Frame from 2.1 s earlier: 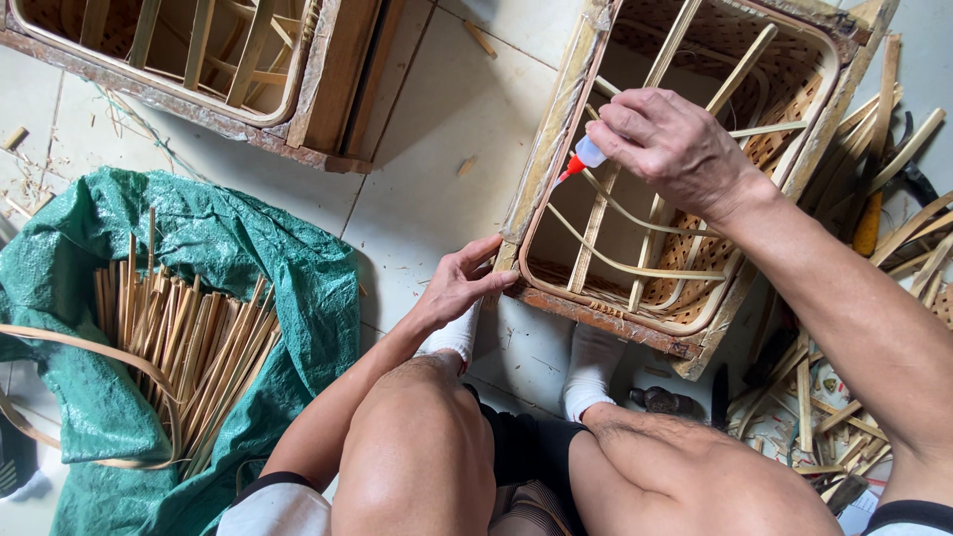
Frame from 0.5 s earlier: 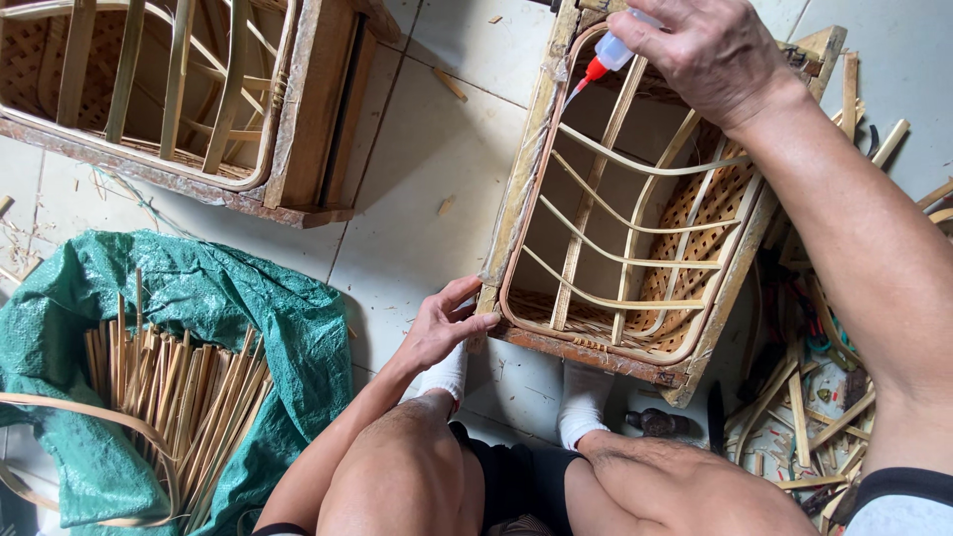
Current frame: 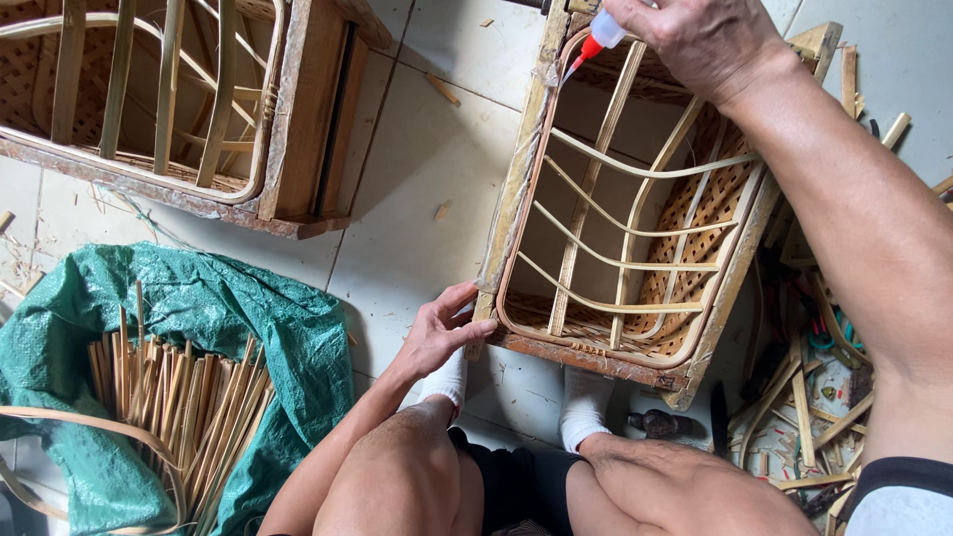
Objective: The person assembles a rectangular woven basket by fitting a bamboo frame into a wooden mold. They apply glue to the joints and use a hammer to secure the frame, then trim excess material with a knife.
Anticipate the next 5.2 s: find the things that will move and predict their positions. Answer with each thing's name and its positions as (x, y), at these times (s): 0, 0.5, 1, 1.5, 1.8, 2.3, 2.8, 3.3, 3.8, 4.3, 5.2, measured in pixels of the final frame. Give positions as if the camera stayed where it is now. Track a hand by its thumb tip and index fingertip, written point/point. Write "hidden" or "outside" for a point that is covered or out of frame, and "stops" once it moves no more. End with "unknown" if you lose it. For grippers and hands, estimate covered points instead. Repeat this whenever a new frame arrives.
small glue bottle with red nozzle: (620, 24) outside (667, 55) (711, 69) (721, 68) (749, 79) (772, 91) (821, 167) (761, 212) (748, 238) (704, 348)

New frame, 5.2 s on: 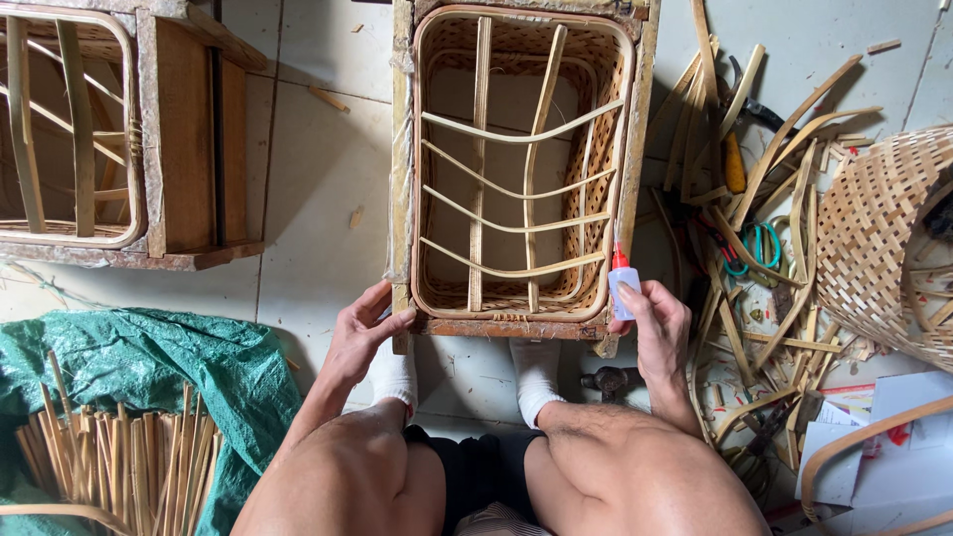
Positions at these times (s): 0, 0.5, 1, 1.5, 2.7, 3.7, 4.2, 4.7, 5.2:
small glue bottle with red nozzle: (624, 287) (605, 283) (455, 230) (436, 222) (422, 114) (658, 283) (605, 308) (600, 333) (587, 328)
left hand: (408, 315)/(398, 278) (412, 307)/(404, 269) (408, 294)/(401, 268) (412, 296)/(401, 268) (409, 296)/(402, 267) (407, 283)/(404, 260) (413, 286)/(407, 272) (416, 288)/(407, 273) (418, 294)/(407, 266)
right hand: (630, 289)/(621, 299) (596, 301)/(612, 268) (470, 226)/(449, 211) (453, 211)/(433, 203) (539, 486)/(513, 453) (646, 297)/(648, 281) (607, 312)/(604, 324) (593, 350)/(610, 317) (598, 343)/(595, 313)

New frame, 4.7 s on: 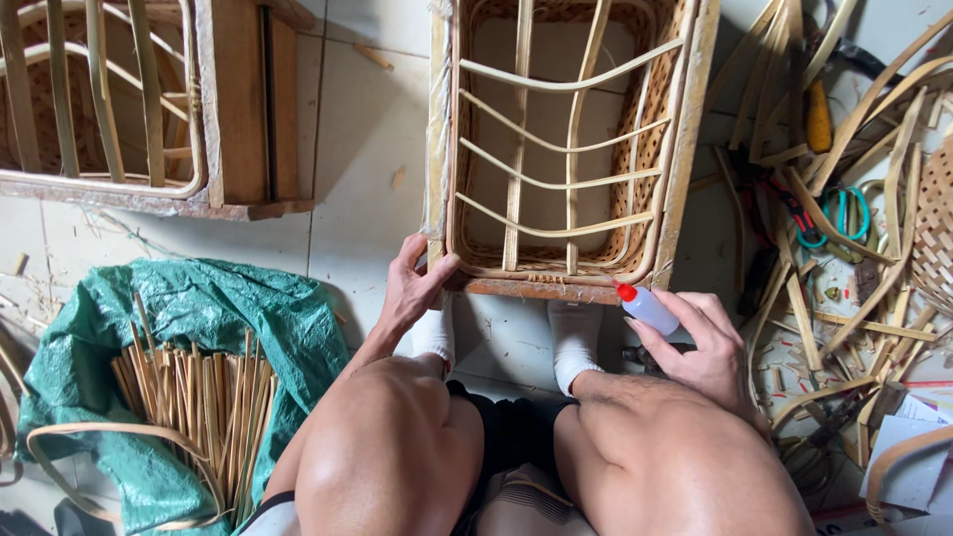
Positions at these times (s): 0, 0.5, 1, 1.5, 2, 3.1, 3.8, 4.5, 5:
small glue bottle with red nozzle: (646, 308) (632, 302) (610, 301) (572, 295) (550, 292) outside outside outside outside
left hand: (455, 259)/(447, 244) (456, 265)/(447, 237) (458, 267)/(445, 228) (438, 256)/(439, 227) (436, 256)/(436, 229) (430, 260)/(433, 236) stops
right hand: (638, 326)/(658, 291) (644, 319)/(642, 286) (620, 320)/(619, 286) (581, 310)/(575, 277) (562, 308)/(553, 276) outside outside outside outside

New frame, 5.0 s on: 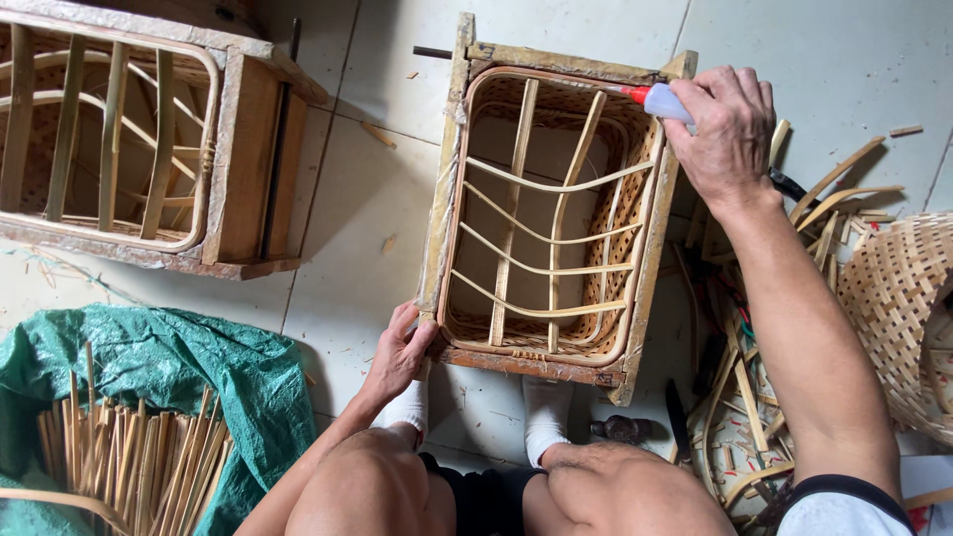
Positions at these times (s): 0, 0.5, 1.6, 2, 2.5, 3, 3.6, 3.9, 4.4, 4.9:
small glue bottle with red nozzle: (663, 101) (715, 185) (667, 337) (692, 344) (673, 322) stops
wooden mold holding a woven basket: (554, 216) (554, 216) (554, 216) (554, 216) (554, 216) (554, 216) (560, 217) (552, 228) (658, 87) (548, 183)
left hand: (431, 323)/(436, 300) (431, 324)/(436, 307) (414, 307)/(420, 293) (409, 342)/(411, 334) (447, 333)/(446, 310) (399, 269)/(422, 263) (424, 115)/(457, 124) (447, 65)/(477, 86) outside (466, 332)/(457, 311)
right hand: (671, 111)/(681, 97) (699, 206)/(713, 190) outside outside (644, 482)/(641, 458) (723, 341)/(711, 317) (709, 175)/(684, 169) (671, 130)/(648, 142) outside (602, 368)/(603, 361)

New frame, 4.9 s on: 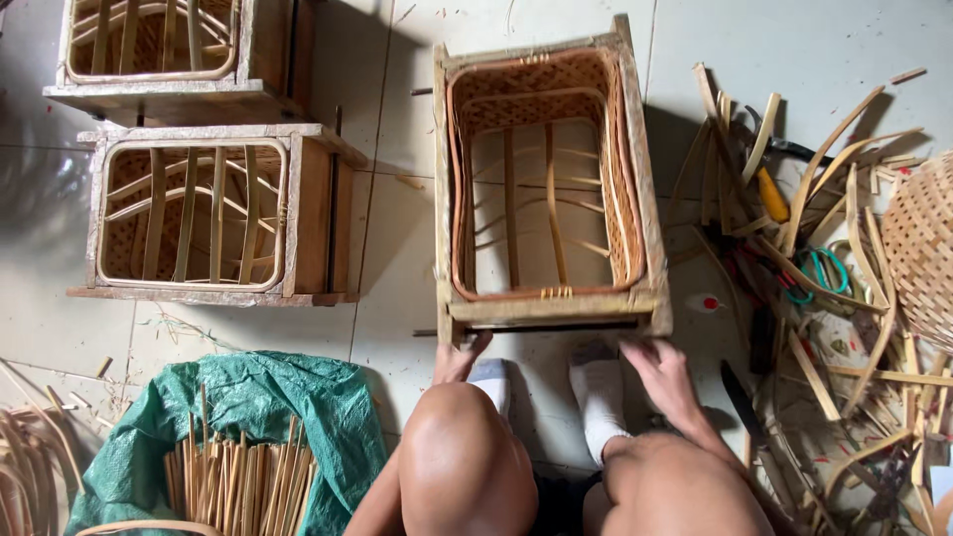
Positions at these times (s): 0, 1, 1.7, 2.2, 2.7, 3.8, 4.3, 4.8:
small glue bottle with red nozzle: (704, 304) (688, 231) (479, 226) (479, 226) (483, 250) (514, 289) (549, 299) (562, 299)
wooden mold holding a woven basket: (543, 186) (535, 188) (535, 190) (536, 191) (535, 190) (532, 187) (520, 179) (522, 179)
left hand: (485, 329)/(479, 314) (481, 192)/(416, 167) (459, 202)/(436, 189) (459, 202)/(437, 190) (457, 200)/(437, 189) (462, 186)/(424, 170) (449, 285)/(414, 244) (446, 289)/(414, 244)
right hand: (627, 349)/(631, 344) (668, 244)/(686, 226) (489, 224)/(482, 230) (479, 227)/(482, 234) (474, 259)/(484, 259) (551, 293)/(548, 297) (556, 291)/(549, 281) (567, 290)/(562, 285)

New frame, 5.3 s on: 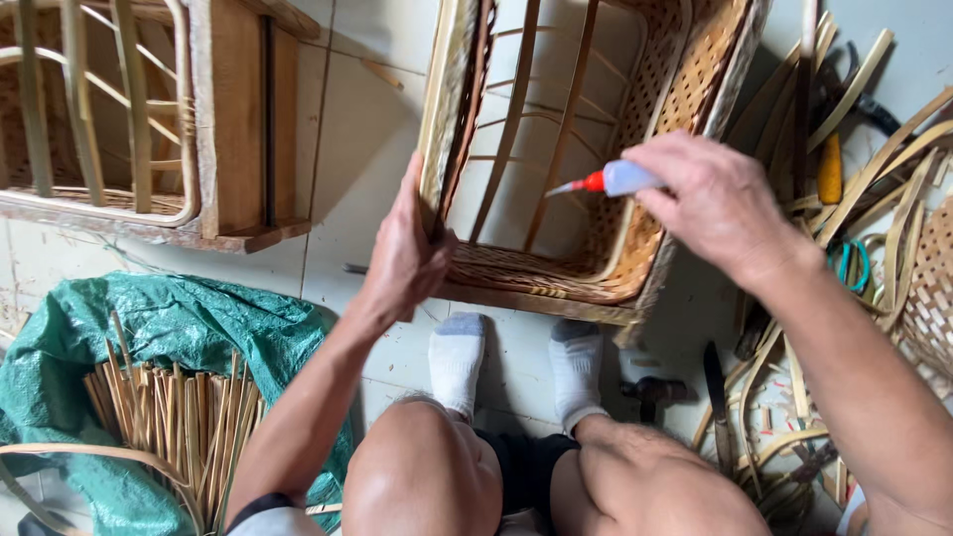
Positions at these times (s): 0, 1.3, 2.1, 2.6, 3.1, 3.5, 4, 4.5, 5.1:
small glue bottle with red nozzle: (624, 179) (603, 131) (630, 97) (682, 87) (809, 188) (758, 117) stops
wooden mold holding a woven basket: (581, 141) (578, 113) (580, 114) (583, 118) (551, 132) (580, 145) (586, 157) stops
left hand: (437, 242)/(411, 158) (475, 222)/(499, 127) (472, 223)/(505, 128) (459, 211)/(504, 112) (431, 217)/(424, 158) (466, 246)/(451, 187) (532, 286)/(514, 237) (562, 316)/(562, 281) (570, 323)/(580, 271)
right hand: (638, 192)/(628, 169) (600, 138)/(603, 132) (644, 96)/(635, 87) (682, 92)/(677, 78) (767, 189)/(791, 178) (731, 119)/(755, 112) (745, 280)/(771, 264) (706, 421)/(717, 414) (730, 385)/(754, 365)

